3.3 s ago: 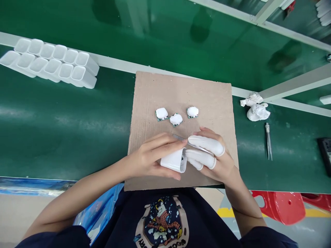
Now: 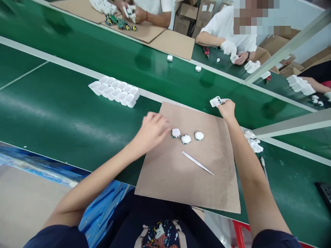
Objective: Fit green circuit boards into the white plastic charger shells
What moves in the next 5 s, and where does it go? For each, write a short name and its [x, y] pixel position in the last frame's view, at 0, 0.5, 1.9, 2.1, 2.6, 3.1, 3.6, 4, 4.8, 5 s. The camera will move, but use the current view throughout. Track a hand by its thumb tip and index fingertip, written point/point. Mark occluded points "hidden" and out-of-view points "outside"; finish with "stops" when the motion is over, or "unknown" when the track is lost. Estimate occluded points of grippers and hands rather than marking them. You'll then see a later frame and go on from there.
white plastic charger shell: [216, 102] [330, 149] stops
white plastic charger shell: [130, 101] [130, 103] [169, 162] [187, 155] [188, 163] [188, 163] [187, 159] [188, 160] [185, 162] [183, 163]
green circuit board with white top: [176, 133] [176, 133] [188, 151] [206, 152] [194, 165] [194, 163] [190, 159] [194, 158] [189, 162] [188, 163]
left hand: [167, 128]/[168, 123] [132, 108]/[131, 106] [169, 165]/[177, 153] [186, 160]/[193, 150] [190, 170]/[197, 155] [191, 169]/[197, 154] [190, 167]/[197, 149] [190, 171]/[198, 149] [188, 170]/[198, 159] [183, 171]/[195, 161]
right hand: [215, 102]/[217, 103] [191, 128]/[188, 123] [189, 157]/[189, 145] [206, 162]/[210, 146] [194, 176]/[198, 162] [191, 176]/[194, 160] [184, 180]/[187, 170] [194, 171]/[195, 159] [191, 169]/[189, 167] [191, 168]/[190, 166]

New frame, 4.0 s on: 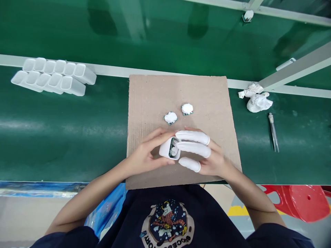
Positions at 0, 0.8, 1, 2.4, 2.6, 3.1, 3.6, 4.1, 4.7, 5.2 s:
white plastic charger shell: [169, 149] [166, 152] [166, 153] outside stops
white plastic charger shell: [72, 85] [72, 85] [72, 85] [58, 84] [53, 84] [152, 147] [173, 140] [164, 140] [173, 151] [173, 148]
green circuit board with white top: [174, 148] [169, 153] [168, 154] [219, 57] stops
green circuit board with white top: [171, 118] [171, 118] [171, 118] [167, 121] [168, 123] [174, 150] [204, 137] [190, 143] [181, 160] [180, 155]
left hand: [175, 162]/[181, 132] [169, 164]/[183, 144] [167, 162]/[180, 147] [66, 89]/[69, 82] [70, 91]/[73, 93] [156, 158]/[157, 139] [180, 150]/[181, 132] [173, 149]/[170, 127] [178, 156]/[181, 138] [176, 152]/[180, 137]
right hand: [179, 160]/[175, 149] [178, 156]/[173, 157] [177, 156]/[173, 156] [168, 118]/[172, 118] [172, 123]/[170, 123] [176, 155]/[173, 138] [210, 146]/[202, 123] [199, 152]/[194, 128] [181, 169]/[180, 153] [179, 164]/[180, 148]

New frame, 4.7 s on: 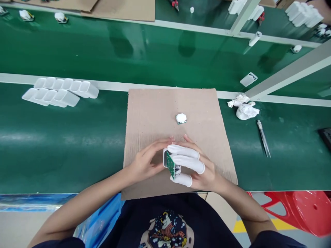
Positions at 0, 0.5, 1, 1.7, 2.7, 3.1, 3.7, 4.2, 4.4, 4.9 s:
white plastic charger shell: [167, 158] [168, 156] [173, 155] [178, 153] [176, 157] [179, 157] [178, 163] [167, 166] [166, 168] [164, 158]
green circuit board with white top: [172, 165] [172, 161] [175, 157] [172, 156] [179, 157] [179, 157] [176, 163] [169, 167] [169, 168] [166, 155]
left hand: [171, 162]/[173, 145] [170, 160]/[173, 144] [167, 158]/[172, 144] [170, 152]/[175, 145] [178, 165]/[180, 147] [177, 164]/[179, 147] [176, 174]/[178, 150] [172, 169]/[173, 154] [172, 169]/[172, 153] [171, 162]/[170, 142]
right hand: [173, 175]/[171, 159] [172, 170]/[171, 154] [170, 167]/[171, 151] [167, 165]/[169, 139] [181, 147]/[176, 148] [181, 147]/[177, 151] [195, 140]/[192, 142] [190, 143]/[196, 147] [198, 135]/[205, 149] [251, 110]/[251, 111]

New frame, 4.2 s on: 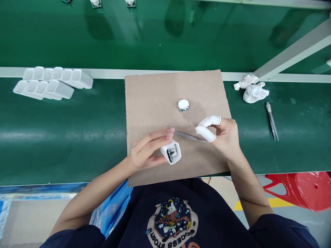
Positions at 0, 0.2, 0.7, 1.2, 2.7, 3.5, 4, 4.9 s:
white plastic charger shell: [171, 152] [171, 153] [166, 145] [159, 149] [167, 145] [168, 147] [168, 145] [205, 43]
green circuit board with white top: [173, 153] [174, 153] [169, 142] [168, 148] [174, 146] [175, 150] [176, 145] [205, 27]
left hand: [176, 156]/[177, 140] [176, 156]/[176, 139] [175, 149]/[173, 128] [174, 156]/[170, 132] [173, 154]/[180, 132] [172, 156]/[179, 133] [176, 160]/[178, 129] [106, 96]/[107, 86]
right hand: [194, 129]/[201, 133] [202, 119]/[210, 135] [261, 91]/[260, 92] [248, 101]/[250, 100] [224, 116]/[198, 120] [235, 110]/[202, 116] [224, 122]/[199, 117] [203, 45]/[209, 39]

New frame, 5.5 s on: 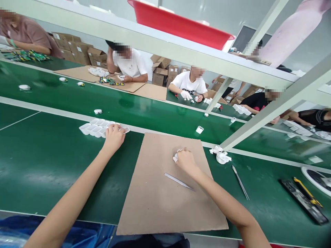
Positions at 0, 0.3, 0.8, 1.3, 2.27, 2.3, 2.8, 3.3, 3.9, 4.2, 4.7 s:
white plastic charger shell: [124, 129] [128, 134] [155, 169] [167, 159] [172, 179] [172, 180] [170, 179] [172, 178] [170, 171] [169, 176] [168, 180]
green circuit board with white top: [176, 158] [178, 159] [180, 174] [181, 162] [177, 175] [177, 175] [177, 171] [175, 174] [172, 168] [172, 171] [174, 175]
left hand: [124, 134]/[125, 132] [129, 133]/[130, 136] [156, 178]/[160, 164] [171, 167]/[172, 156] [176, 180]/[180, 163] [176, 180]/[180, 163] [172, 179]/[179, 163] [179, 186]/[180, 169] [176, 181]/[177, 161] [175, 183]/[177, 161] [172, 186]/[182, 169]
right hand: [174, 159]/[178, 157] [177, 161]/[177, 160] [179, 177]/[176, 168] [185, 165]/[181, 156] [176, 185]/[178, 169] [176, 185]/[178, 169] [175, 180]/[178, 165] [176, 186]/[177, 167] [183, 178]/[184, 164] [184, 174]/[185, 169] [179, 182]/[177, 178]

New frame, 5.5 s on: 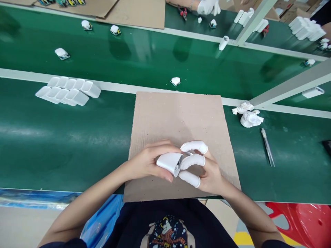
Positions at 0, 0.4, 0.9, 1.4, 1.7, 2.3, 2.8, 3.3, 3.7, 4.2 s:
white plastic charger shell: [170, 163] [169, 164] [163, 154] [162, 157] [160, 159] [158, 174] [159, 167] [155, 144] [157, 149] [160, 146]
green circuit board with white top: [178, 165] [175, 165] [166, 154] [165, 157] [163, 159] [165, 178] [167, 169] [157, 144] [162, 149] [167, 144]
green circuit board with white top: [175, 81] [175, 81] [175, 81] [175, 81] [175, 81] [175, 81] [175, 81] [235, 90] [214, 94] hidden
left hand: [176, 185]/[186, 155] [169, 187]/[187, 154] [157, 165]/[179, 145] [152, 169]/[180, 148] [149, 177]/[179, 149] [148, 214]/[179, 166] [159, 204]/[181, 160] [166, 159]/[162, 129] [171, 162]/[164, 135] [173, 164]/[166, 127]
right hand: [181, 172]/[185, 169] [196, 150]/[201, 152] [253, 121]/[254, 125] [254, 124]/[257, 129] [239, 118]/[246, 128] [184, 186]/[173, 193] [182, 185]/[169, 186] [230, 86]/[235, 83] [213, 94]/[215, 95] [177, 143]/[166, 124]

